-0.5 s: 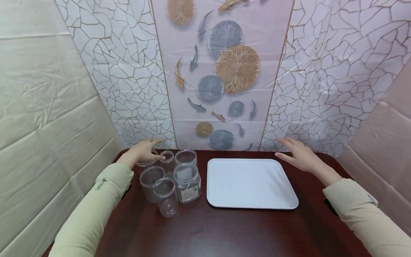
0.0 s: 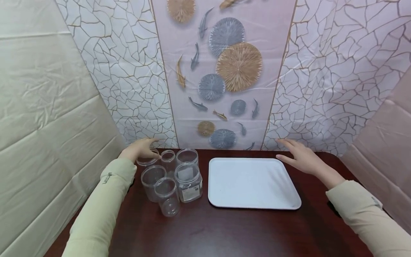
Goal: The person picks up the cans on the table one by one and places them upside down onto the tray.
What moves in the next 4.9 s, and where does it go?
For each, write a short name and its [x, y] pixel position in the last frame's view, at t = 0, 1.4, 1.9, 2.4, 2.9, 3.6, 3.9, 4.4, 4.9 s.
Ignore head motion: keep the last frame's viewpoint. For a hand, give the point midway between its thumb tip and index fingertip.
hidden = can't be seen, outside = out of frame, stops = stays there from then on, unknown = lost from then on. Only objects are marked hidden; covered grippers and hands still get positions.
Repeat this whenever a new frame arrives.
tall clear round plastic jar: [150, 162] [150, 160] [148, 158] [147, 149] [152, 135] [173, 126] [179, 123] [193, 118] [210, 119]
left hand: [165, 148] [162, 153] [158, 148] [155, 138] [158, 127] [172, 118] [176, 115] [187, 111] [197, 113]
right hand: [279, 148] [277, 149] [278, 149] [278, 148] [277, 146] [278, 141] [279, 138] [277, 130] [275, 121]

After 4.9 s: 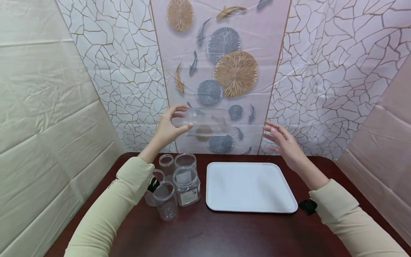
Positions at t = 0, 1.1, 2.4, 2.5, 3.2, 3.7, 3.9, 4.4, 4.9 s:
tall clear round plastic jar: [207, 122] [238, 132] [242, 134] [243, 134] [250, 137] [252, 139] [256, 143] [259, 147] [260, 150]
left hand: [195, 116] [219, 125] [223, 130] [224, 131] [228, 146] [233, 166] [233, 174] [230, 183] [223, 189]
right hand: [270, 125] [262, 118] [262, 120] [262, 120] [268, 120] [269, 122] [271, 125] [272, 129] [269, 133]

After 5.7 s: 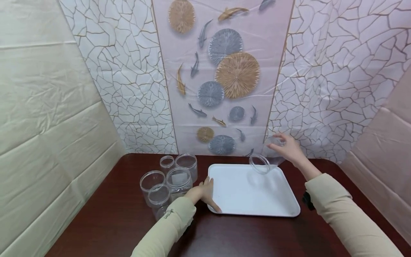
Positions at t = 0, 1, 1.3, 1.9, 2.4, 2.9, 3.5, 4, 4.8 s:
tall clear round plastic jar: [268, 156] [273, 165] stops
right hand: [274, 140] [274, 149] [272, 150] [269, 152] [269, 151] [269, 152] [268, 152] [268, 148] [265, 141]

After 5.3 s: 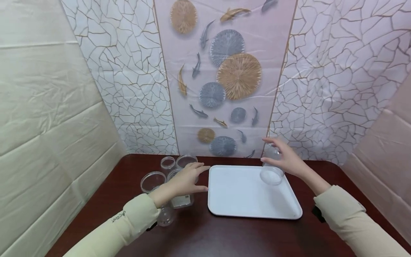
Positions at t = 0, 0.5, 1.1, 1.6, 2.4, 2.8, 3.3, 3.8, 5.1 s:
clear square jar with label: [181, 189] [181, 189] [181, 189] [181, 189] [181, 188] [182, 187] [184, 182] [191, 175] [215, 146]
left hand: [214, 177] [206, 173] [194, 176] [190, 178] [190, 177] [189, 177] [190, 171] [194, 166] [208, 141]
right hand: [265, 147] [274, 150] [277, 158] [276, 164] [273, 165] [271, 164] [270, 163] [269, 161] [269, 147]

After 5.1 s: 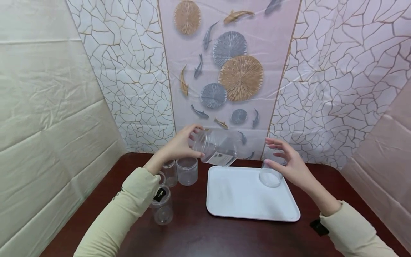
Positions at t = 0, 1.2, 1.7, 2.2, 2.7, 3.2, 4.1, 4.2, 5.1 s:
clear square jar with label: [216, 146] [233, 137] [237, 142] [238, 144] [241, 146] [245, 147] [257, 156] [258, 156] [263, 162]
left hand: [209, 142] [217, 133] [220, 139] [222, 142] [224, 144] [225, 147] [225, 169] [225, 172] [222, 191]
right hand: [269, 149] [263, 128] [261, 129] [260, 131] [260, 133] [265, 134] [274, 139] [275, 140] [270, 147]

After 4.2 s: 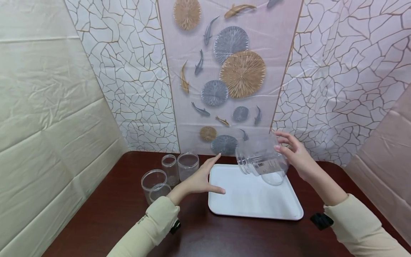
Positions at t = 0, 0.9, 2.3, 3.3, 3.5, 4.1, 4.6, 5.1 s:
clear square jar with label: [260, 155] [265, 161] [278, 172] [282, 188] stops
left hand: [227, 170] [224, 190] [219, 194] unknown
right hand: [278, 138] [273, 145] [277, 157] [278, 172] [277, 173] [276, 175] stops

